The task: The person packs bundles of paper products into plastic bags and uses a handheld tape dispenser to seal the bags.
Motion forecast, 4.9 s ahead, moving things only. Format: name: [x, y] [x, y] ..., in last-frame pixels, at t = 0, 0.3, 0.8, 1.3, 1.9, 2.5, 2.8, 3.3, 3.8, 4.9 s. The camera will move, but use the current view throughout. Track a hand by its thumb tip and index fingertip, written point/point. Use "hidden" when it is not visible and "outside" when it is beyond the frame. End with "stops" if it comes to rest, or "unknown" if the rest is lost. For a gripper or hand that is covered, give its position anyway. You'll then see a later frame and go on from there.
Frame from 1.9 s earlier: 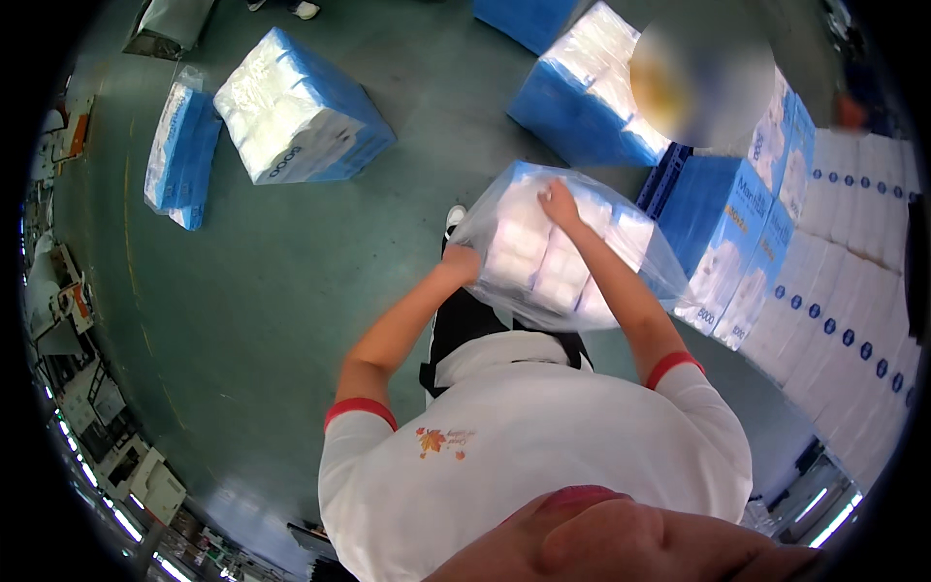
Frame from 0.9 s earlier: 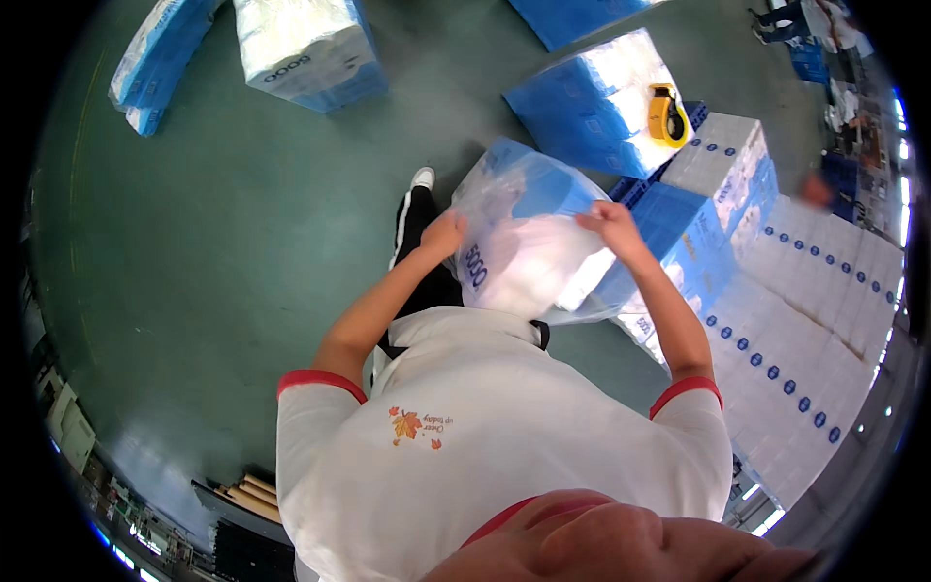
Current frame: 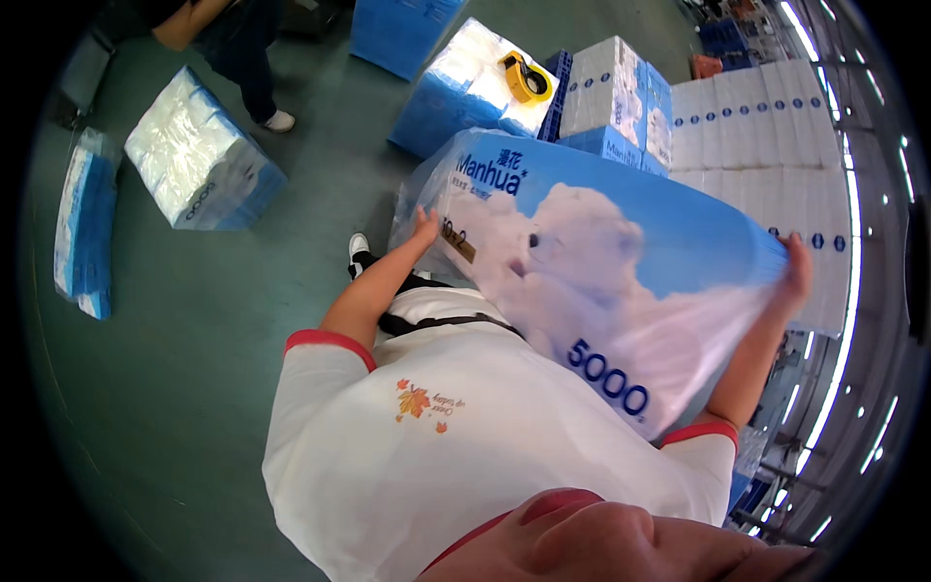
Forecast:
blue Manhua tissue pack: [596, 269] [628, 291] [582, 198] [468, 121] [436, 82] [347, 24] [347, 24] [347, 24] [347, 24] hidden
left hand: [433, 207]/[418, 204] [465, 184]/[478, 194] [385, 130]/[393, 147] [261, 173]/[275, 189] [224, 187]/[244, 187] [287, 268]/[297, 266] [367, 275]/[370, 274] [335, 309]/[338, 307] [239, 362]/[244, 357] [153, 393]/[157, 392]
right hand: [797, 245]/[790, 242] [858, 357]/[844, 349] [777, 201]/[775, 193] [648, 34]/[636, 33] outside [553, 185]/[579, 165] [563, 213]/[577, 191] [427, 221]/[420, 202] [258, 273]/[255, 264] [80, 300]/[83, 294]

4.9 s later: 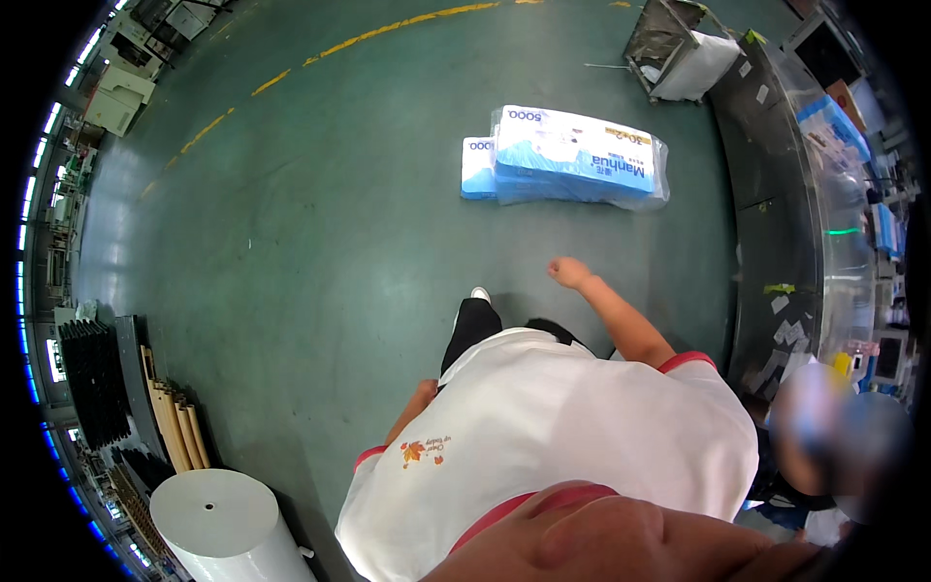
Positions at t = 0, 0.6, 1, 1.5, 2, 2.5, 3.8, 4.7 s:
clear plastic bag of tissue packs: [570, 157] [570, 157] [570, 157] [564, 158] [565, 149] [612, 138] [706, 164] [717, 151]
left hand: [443, 377]/[445, 381] [444, 247]/[449, 248] [488, 222]/[488, 221] [476, 215]/[477, 215] [503, 212]/[505, 210] [525, 153]/[523, 160] [665, 131]/[663, 136] [670, 95]/[670, 96]
right hand: [548, 274]/[550, 271] [504, 184]/[508, 180] [485, 152]/[478, 146] [504, 163]/[504, 164] [539, 154]/[540, 156] [703, 126]/[704, 126] [767, 176]/[768, 176] [769, 183]/[766, 187]

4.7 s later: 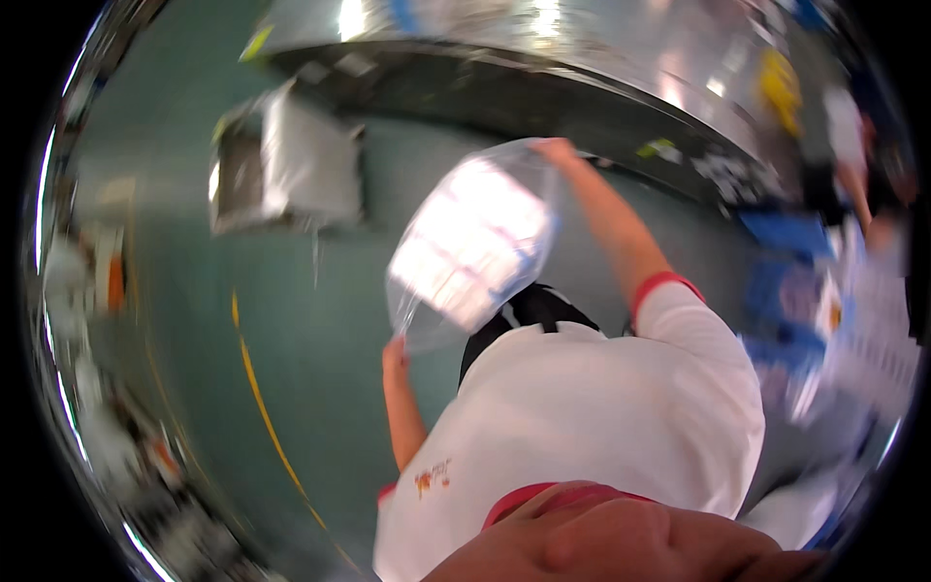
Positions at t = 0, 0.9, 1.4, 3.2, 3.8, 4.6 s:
clear plastic bag of tissue packs: [471, 243] [513, 282] [668, 256] [833, 291] [814, 282] [813, 281]
left hand: [400, 335]/[403, 339] [430, 309]/[436, 301] [647, 240]/[650, 247] [817, 214]/[811, 206] [792, 252]/[796, 243] [792, 275]/[799, 276]
right hand: [531, 150]/[533, 149] [591, 224]/[590, 221] [694, 228]/[690, 231] [816, 358]/[814, 356] [803, 309]/[805, 310] [802, 293]/[794, 300]

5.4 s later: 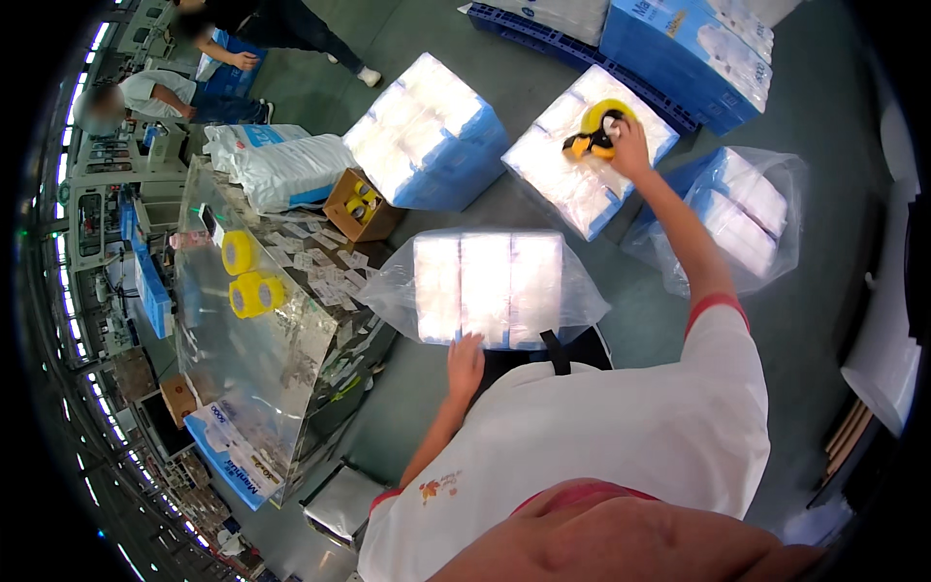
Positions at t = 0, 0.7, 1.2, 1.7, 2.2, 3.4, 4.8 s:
yellow tape dispenser: [601, 131] [493, 365] [499, 365] [508, 369] [509, 441] [508, 454] [517, 381]
left hand: [481, 351]/[479, 336] [483, 265]/[488, 265] [533, 230]/[532, 211] [490, 354]/[494, 348] [498, 329]/[510, 310] [550, 305]/[555, 286] [486, 359]/[493, 351]
right hand: [608, 155]/[613, 140] [496, 381]/[497, 376] [495, 372]/[496, 374] [507, 373]/[503, 377] [505, 433]/[509, 442] [492, 469]/[504, 467] [515, 383]/[512, 387]

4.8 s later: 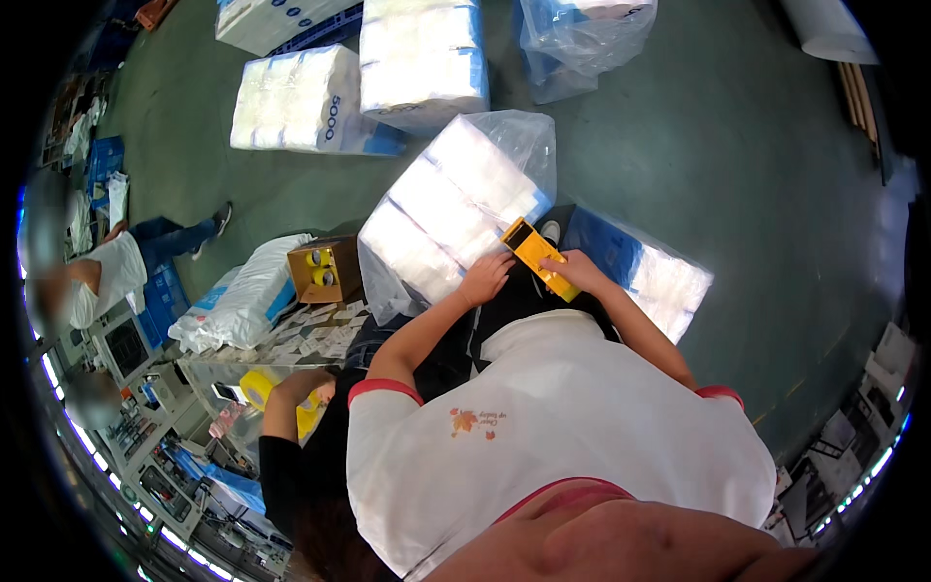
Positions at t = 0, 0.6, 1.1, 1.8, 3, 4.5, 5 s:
clear plastic bag of tissue packs: [454, 214] [455, 214] [452, 210] [437, 229] [452, 218] [458, 228] [458, 228]
yellow tape dispenser: [541, 259] [566, 285] [576, 264] [529, 279] [480, 303] [457, 294] [455, 301]
left hand: [506, 273]/[505, 261] [491, 245]/[475, 221] [494, 254]/[477, 228] [489, 266]/[496, 251] [395, 199]/[377, 191] unknown
right hand: [542, 263]/[547, 271] [567, 288]/[571, 298] [556, 264]/[572, 264] [538, 306]/[554, 290] [479, 309]/[488, 317] [451, 303]/[467, 291] [445, 308]/[464, 299]

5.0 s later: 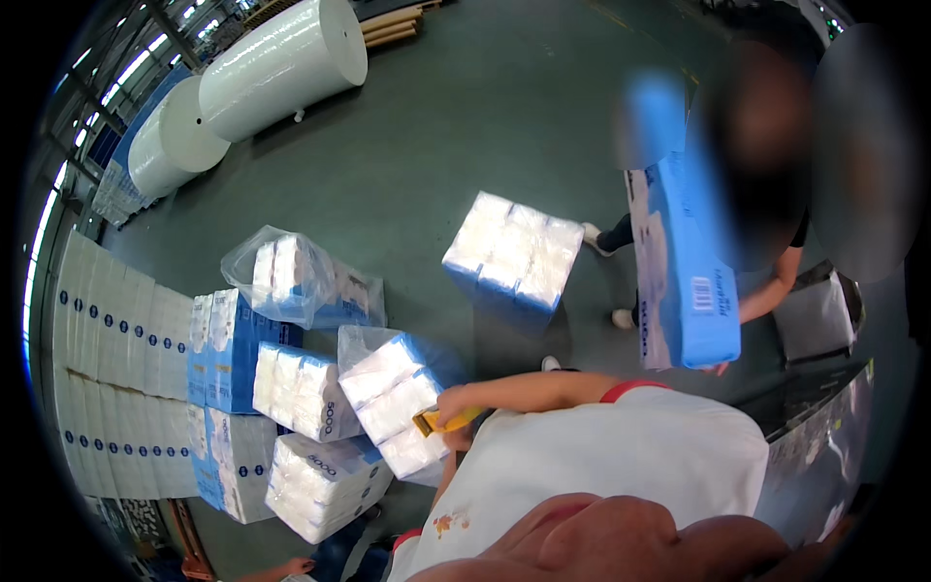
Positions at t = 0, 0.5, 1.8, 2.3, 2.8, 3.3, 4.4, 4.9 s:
yellow tape dispenser: [444, 419] [448, 415] [452, 411] [455, 407] [501, 372] [524, 346] [411, 457] [420, 435]
right hand: [441, 427]/[452, 413] [443, 423]/[455, 407] [445, 424]/[457, 404] [450, 415]/[466, 398] [496, 378]/[509, 366] [514, 357]/[522, 345] [426, 442]/[417, 436] [423, 416]/[417, 418]

